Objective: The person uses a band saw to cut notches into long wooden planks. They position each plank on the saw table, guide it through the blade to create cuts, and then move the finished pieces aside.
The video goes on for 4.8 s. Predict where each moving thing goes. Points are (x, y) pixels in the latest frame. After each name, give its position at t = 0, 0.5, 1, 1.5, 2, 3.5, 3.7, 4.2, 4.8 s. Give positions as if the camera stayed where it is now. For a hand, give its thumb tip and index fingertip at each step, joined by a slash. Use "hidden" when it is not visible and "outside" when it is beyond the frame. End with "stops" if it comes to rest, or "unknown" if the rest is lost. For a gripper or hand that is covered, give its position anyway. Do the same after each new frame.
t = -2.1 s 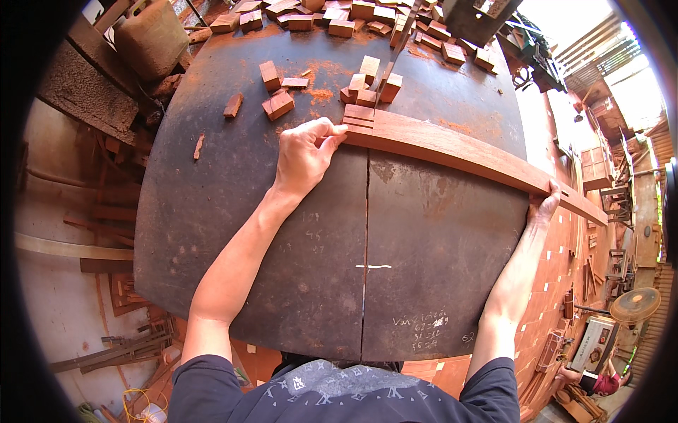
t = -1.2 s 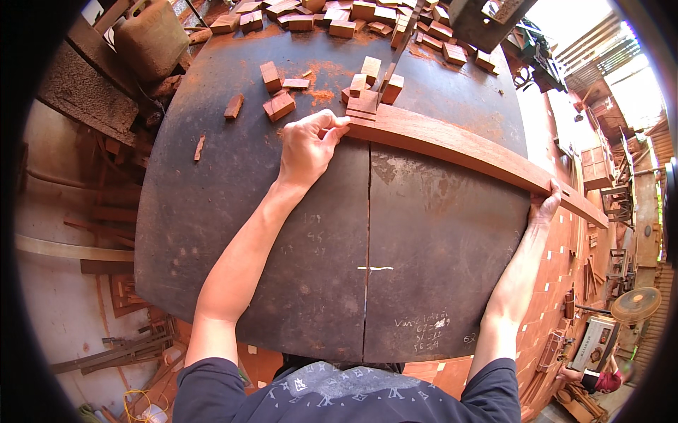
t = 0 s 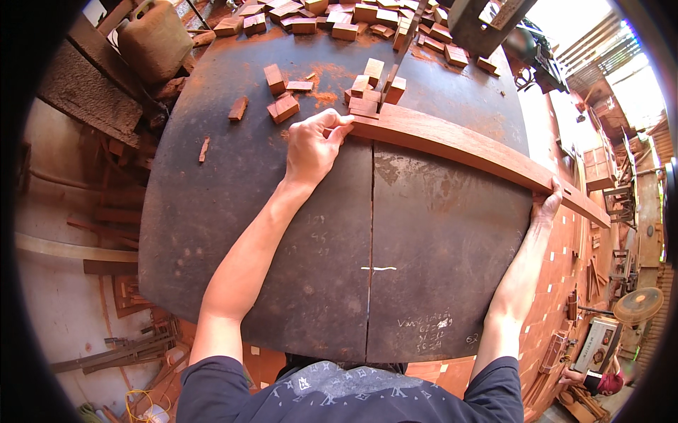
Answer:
long reddish wooden plank: (472, 149) (484, 167) (481, 161) (483, 151) (483, 148) (484, 149) (484, 145) (488, 143) (493, 143)
left hand: (349, 123)/(344, 126) (460, 196)/(466, 170) (459, 170)/(456, 135) (463, 157)/(458, 126) (464, 155)/(457, 123) (462, 154)/(453, 124) (463, 151)/(455, 120) (465, 149)/(455, 116) (462, 146)/(455, 112)

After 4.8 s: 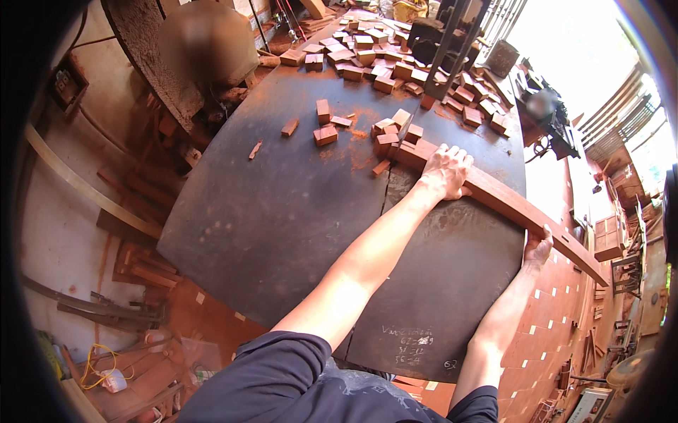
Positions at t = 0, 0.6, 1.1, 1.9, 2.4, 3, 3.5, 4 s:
long reddish wooden plank: (496, 196) (560, 274) (601, 315) (638, 128) (277, 208) (380, 251) (417, 267) (479, 216)
small narrow wood offcut: (380, 167) (380, 167) (376, 162) (371, 117) stops
left hand: (466, 194)/(463, 163) (477, 270)/(483, 235) (374, 166)/(373, 161) (137, 51)/(180, 30) (130, 156)/(163, 148) (235, 200)/(246, 201) (274, 237)/(277, 229) (367, 186)/(363, 184)
right hand: (547, 224)/(545, 217) (645, 320)/(648, 283) unknown

